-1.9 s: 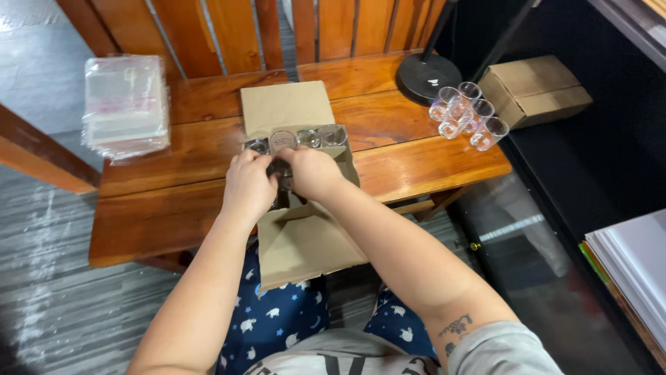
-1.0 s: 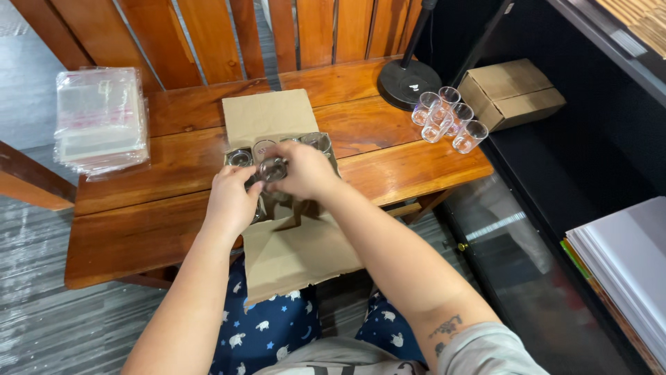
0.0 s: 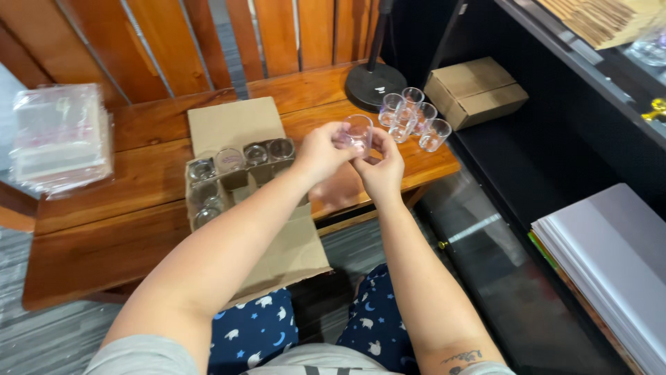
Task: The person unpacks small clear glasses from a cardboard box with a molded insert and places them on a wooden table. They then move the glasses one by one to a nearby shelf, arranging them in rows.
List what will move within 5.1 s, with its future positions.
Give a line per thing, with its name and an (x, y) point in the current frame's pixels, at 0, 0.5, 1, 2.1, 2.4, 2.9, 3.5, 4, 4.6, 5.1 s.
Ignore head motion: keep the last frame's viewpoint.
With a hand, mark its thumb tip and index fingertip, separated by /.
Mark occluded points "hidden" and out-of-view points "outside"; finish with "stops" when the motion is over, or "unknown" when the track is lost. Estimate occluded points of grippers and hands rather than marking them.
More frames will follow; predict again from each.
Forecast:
small clear shot glass: (356, 135) (407, 139) (411, 142) stops
small clear shot glass: (280, 150) (280, 150) (280, 150) (280, 150) (280, 150) (278, 149) (279, 147) (271, 138) (340, 117) (362, 112)
left hand: (358, 153)/(349, 125) (413, 158)/(402, 139) (417, 154)/(405, 138) (404, 161)/(394, 152) (354, 170)/(349, 158) (261, 154)/(259, 141) (268, 161)/(267, 141) (274, 147)/(267, 121) (348, 133)/(339, 110) (375, 126)/(361, 109)
right hand: (350, 156)/(368, 128) (407, 153)/(421, 142) (412, 150)/(425, 143) (393, 152)/(414, 146) (339, 162)/(349, 149) (288, 156)/(293, 137) (273, 160)/(282, 143) (277, 153)/(280, 122) (340, 128)/(356, 110) (355, 137)/(377, 112)

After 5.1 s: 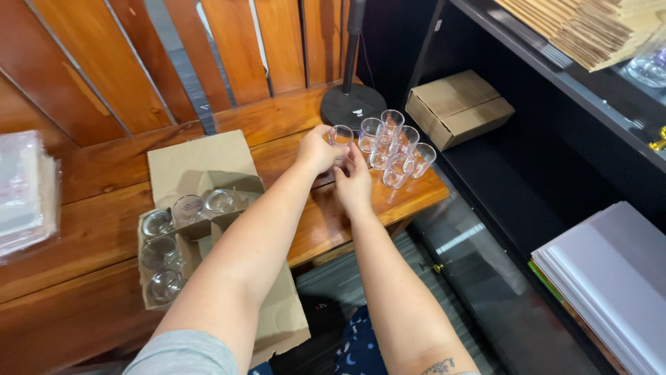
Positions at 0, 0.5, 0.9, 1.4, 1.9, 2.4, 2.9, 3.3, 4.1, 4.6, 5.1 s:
small clear shot glass: (219, 201) (219, 201) (219, 201) (219, 201) (219, 201) (216, 198) (207, 195) (209, 195) (262, 157) (316, 157) (353, 156)
left hand: (354, 156)/(338, 138) (358, 150)/(342, 131) (360, 151)/(344, 132) (355, 153)/(332, 133) (208, 171)/(209, 165) (193, 200)/(195, 185) (195, 202)/(196, 190) (193, 203)/(198, 190) (247, 174)/(233, 155) (322, 176)/(310, 156) (356, 177)/(347, 158)
right hand: (332, 170)/(354, 142) (334, 170)/(362, 143) (335, 171)/(362, 142) (342, 170)/(360, 155) (299, 183)/(297, 174) (216, 209)/(216, 190) (213, 202)/(220, 196) (203, 212)/(208, 194) (267, 174)/(274, 152) (319, 184)/(336, 162) (349, 180)/(365, 159)

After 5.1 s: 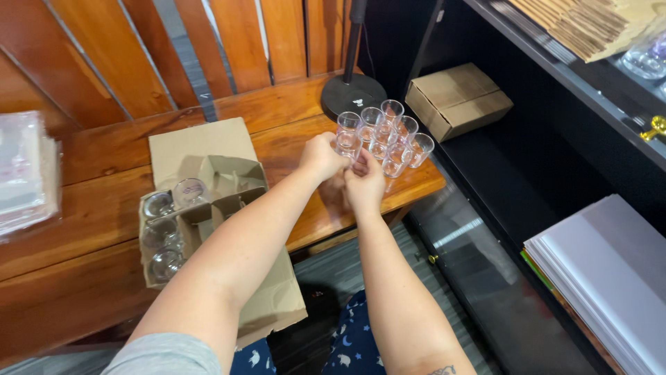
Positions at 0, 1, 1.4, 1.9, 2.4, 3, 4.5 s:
small clear shot glass: (190, 194) (190, 194) (190, 194) (184, 192) (177, 190) (169, 173) (363, 158)
left hand: (350, 164)/(342, 145) (362, 159)/(351, 149) (328, 167)/(325, 162) (198, 174)/(202, 162) (166, 203)/(166, 181) (161, 195)/(157, 163) (365, 174)/(356, 152)
right hand: (344, 167)/(359, 147) (352, 164)/(369, 153) (316, 167)/(319, 154) (200, 184)/(197, 164) (193, 196)/(190, 178) (182, 192)/(179, 162) (359, 170)/(380, 156)

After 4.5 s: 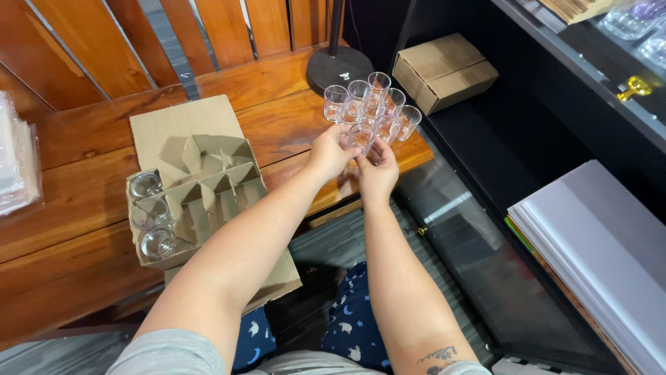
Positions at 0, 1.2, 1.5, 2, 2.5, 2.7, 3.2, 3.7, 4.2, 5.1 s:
small clear shot glass: (157, 244) (157, 244) (157, 244) (157, 244) (157, 244) (157, 244) (173, 244) (169, 246) (196, 206) (428, 147)
left hand: (362, 154)/(352, 132) (288, 114)/(287, 113) (207, 131)/(211, 119) (202, 161)/(207, 163) (149, 195)/(146, 186) (146, 251)/(143, 239) (153, 265)/(149, 243) (157, 262)/(146, 242) (201, 215)/(187, 207) (430, 161)/(415, 146)
right hand: (355, 151)/(376, 135) (367, 156)/(374, 157) (356, 159)/(360, 160) (353, 162)/(357, 161) (310, 154)/(317, 150) (227, 194)/(230, 181) (186, 253)/(165, 234) (176, 262)/(153, 235) (206, 230)/(208, 185) (416, 158)/(437, 140)

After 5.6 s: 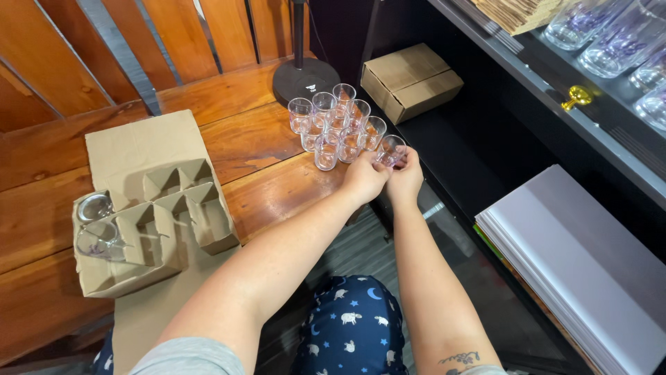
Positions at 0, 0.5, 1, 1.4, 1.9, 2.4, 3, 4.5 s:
small clear shot glass: (101, 242) (101, 242) (101, 242) (101, 242) (101, 242) (101, 242) (89, 241) (370, 158)
left hand: (385, 163)/(384, 158) (391, 166)/(383, 156) (401, 206)/(389, 185) (299, 228)/(282, 182) (105, 261)/(97, 229) (82, 275)/(67, 246) (63, 273)/(46, 240) (365, 171)/(358, 162)
right hand: (380, 159)/(396, 148) (374, 161)/(395, 146) (381, 184)/(387, 165) (285, 181)/(278, 167) (115, 234)/(105, 219) (99, 267)/(106, 232) (84, 267)/(90, 227) (363, 173)/(383, 153)

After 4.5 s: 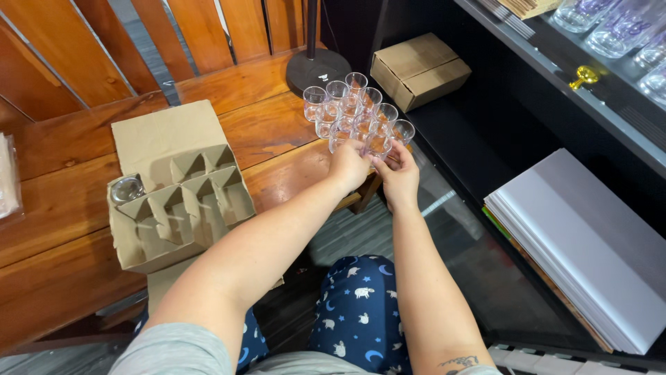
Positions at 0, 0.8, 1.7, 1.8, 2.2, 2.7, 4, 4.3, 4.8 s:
small clear shot glass: (127, 189) (127, 189) (127, 189) (121, 193) (123, 191) (118, 189) (300, 139) (336, 150) (350, 153)
left hand: (372, 156)/(366, 148) (383, 172)/(376, 164) (90, 200)/(79, 185) (94, 208)/(86, 194) (106, 208)/(101, 194) (100, 210)/(95, 193) (314, 157)/(292, 133) (341, 170)/(329, 145) (355, 171)/(339, 158)
right hand: (371, 157)/(390, 138) (383, 167)/(395, 152) (136, 188)/(128, 177) (125, 195)/(117, 184) (109, 205)/(111, 185) (98, 208)/(93, 186) (296, 165)/(314, 138) (333, 170)/(345, 153) (350, 172)/(359, 161)

